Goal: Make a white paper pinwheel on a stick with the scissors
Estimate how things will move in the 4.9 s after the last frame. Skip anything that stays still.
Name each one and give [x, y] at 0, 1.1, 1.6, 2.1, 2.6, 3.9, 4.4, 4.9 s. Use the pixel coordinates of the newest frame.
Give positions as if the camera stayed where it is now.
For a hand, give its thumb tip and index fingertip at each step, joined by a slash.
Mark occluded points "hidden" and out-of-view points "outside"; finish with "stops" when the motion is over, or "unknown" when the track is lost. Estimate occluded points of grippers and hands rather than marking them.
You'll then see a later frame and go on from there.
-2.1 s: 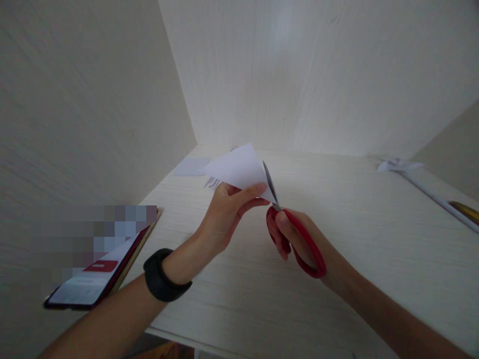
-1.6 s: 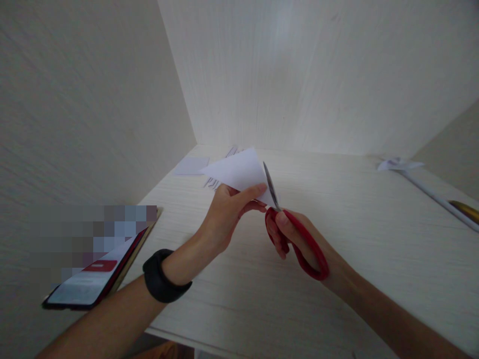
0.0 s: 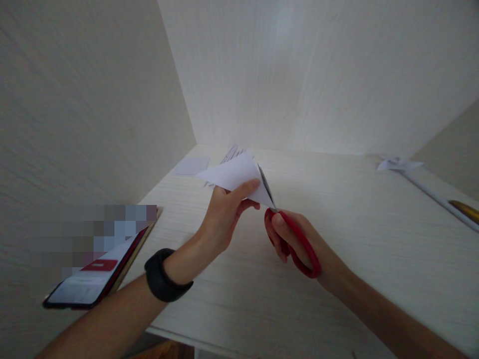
folded white paper square: [237, 174] [240, 177] [239, 178] [237, 177] [238, 176] [243, 175] [261, 189] [273, 205]
red-handled scissors: [281, 220] [281, 221] [281, 220] [283, 219] [283, 219] [303, 195] [310, 192] [306, 197]
left hand: [262, 180]/[258, 176] [266, 184]/[261, 186] [265, 184]/[260, 184] [266, 184]/[257, 182] [265, 186]/[257, 183] [268, 183]/[260, 177] [286, 204]/[285, 199] [296, 224]/[298, 226]
right hand: [267, 214]/[274, 240] [267, 212]/[273, 245] [263, 212]/[274, 241] [265, 210]/[277, 239] [261, 212]/[276, 239] [307, 203]/[310, 201] [312, 198]/[318, 196] [308, 197]/[312, 199]

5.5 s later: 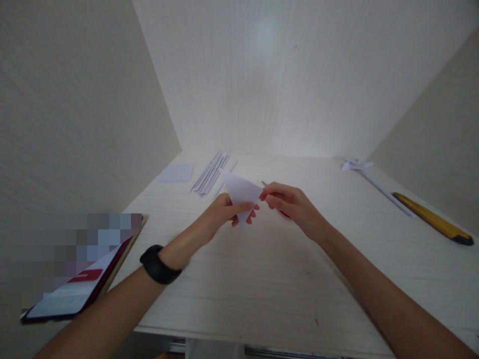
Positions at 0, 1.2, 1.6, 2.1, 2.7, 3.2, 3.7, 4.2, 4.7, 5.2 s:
folded white paper square: [242, 192] [248, 191] [250, 190] [250, 180] [248, 186] [257, 194] [253, 190] [253, 192] [257, 202] [261, 191]
left hand: [257, 204]/[258, 209] [258, 211]/[251, 194] [260, 212]/[247, 185] [243, 186]/[242, 184] [248, 191]/[243, 183] [255, 197]/[251, 198] [245, 189]/[242, 195] [247, 190]/[246, 188] [253, 209]/[254, 202] [254, 204]/[259, 194]
right hand: [263, 195]/[260, 200] [265, 193]/[264, 196] [264, 193]/[269, 198] [269, 190]/[274, 193] [262, 199]/[264, 199] [267, 191]/[265, 192] [267, 193]/[268, 191] [269, 191]/[271, 196] [265, 193]/[267, 193] [272, 186]/[273, 185]

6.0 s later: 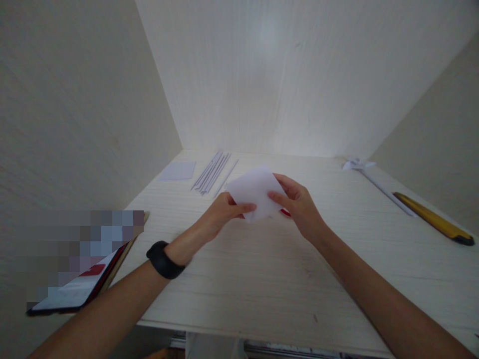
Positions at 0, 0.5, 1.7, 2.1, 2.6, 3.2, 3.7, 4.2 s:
left hand: [258, 206]/[256, 195] [260, 205]/[258, 196] [259, 208]/[262, 202] [259, 216]/[263, 198] [259, 216]/[264, 198] [253, 206]/[261, 198] [257, 206]/[262, 197] [251, 210]/[252, 203]
right hand: [267, 193]/[264, 177] [269, 190]/[264, 176] [277, 193]/[258, 186] [277, 196]/[257, 189] [273, 198]/[255, 192] [270, 200]/[255, 194] [272, 200]/[252, 195] [267, 200]/[257, 184]

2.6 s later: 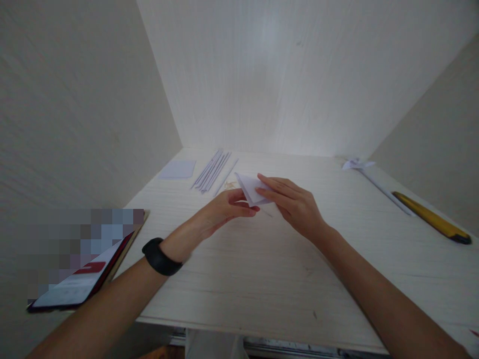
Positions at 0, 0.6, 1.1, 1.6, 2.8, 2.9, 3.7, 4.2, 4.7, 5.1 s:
folded white paper square: [253, 190] [251, 190] [249, 188] [255, 192] [267, 183] [267, 183] [266, 183] stops
left hand: [258, 214]/[264, 196] [253, 205]/[261, 197] [257, 204]/[262, 195] [251, 208]/[252, 201] [259, 204]/[255, 202] [259, 204]/[256, 202] [259, 200]/[257, 204] [257, 200]/[254, 205] stops
right hand: [272, 196]/[255, 191] [270, 199]/[254, 192] [271, 198]/[252, 194] [266, 199]/[257, 182] [263, 192]/[265, 195] stops

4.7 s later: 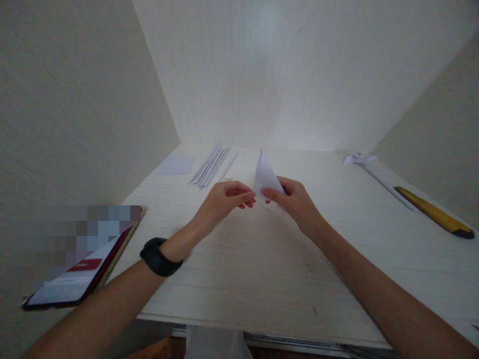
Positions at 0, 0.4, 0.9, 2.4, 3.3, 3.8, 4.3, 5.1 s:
left hand: [257, 195]/[254, 198] [256, 193]/[251, 198] [252, 194]/[249, 199] [251, 194]/[247, 197] [251, 193]/[246, 196] [250, 190]/[247, 193] [250, 187]/[246, 192] [247, 185]/[243, 190]
right hand: [260, 190]/[261, 193] [260, 189]/[261, 190] [264, 187]/[263, 190] [270, 185]/[274, 190] [274, 181]/[274, 184] stops

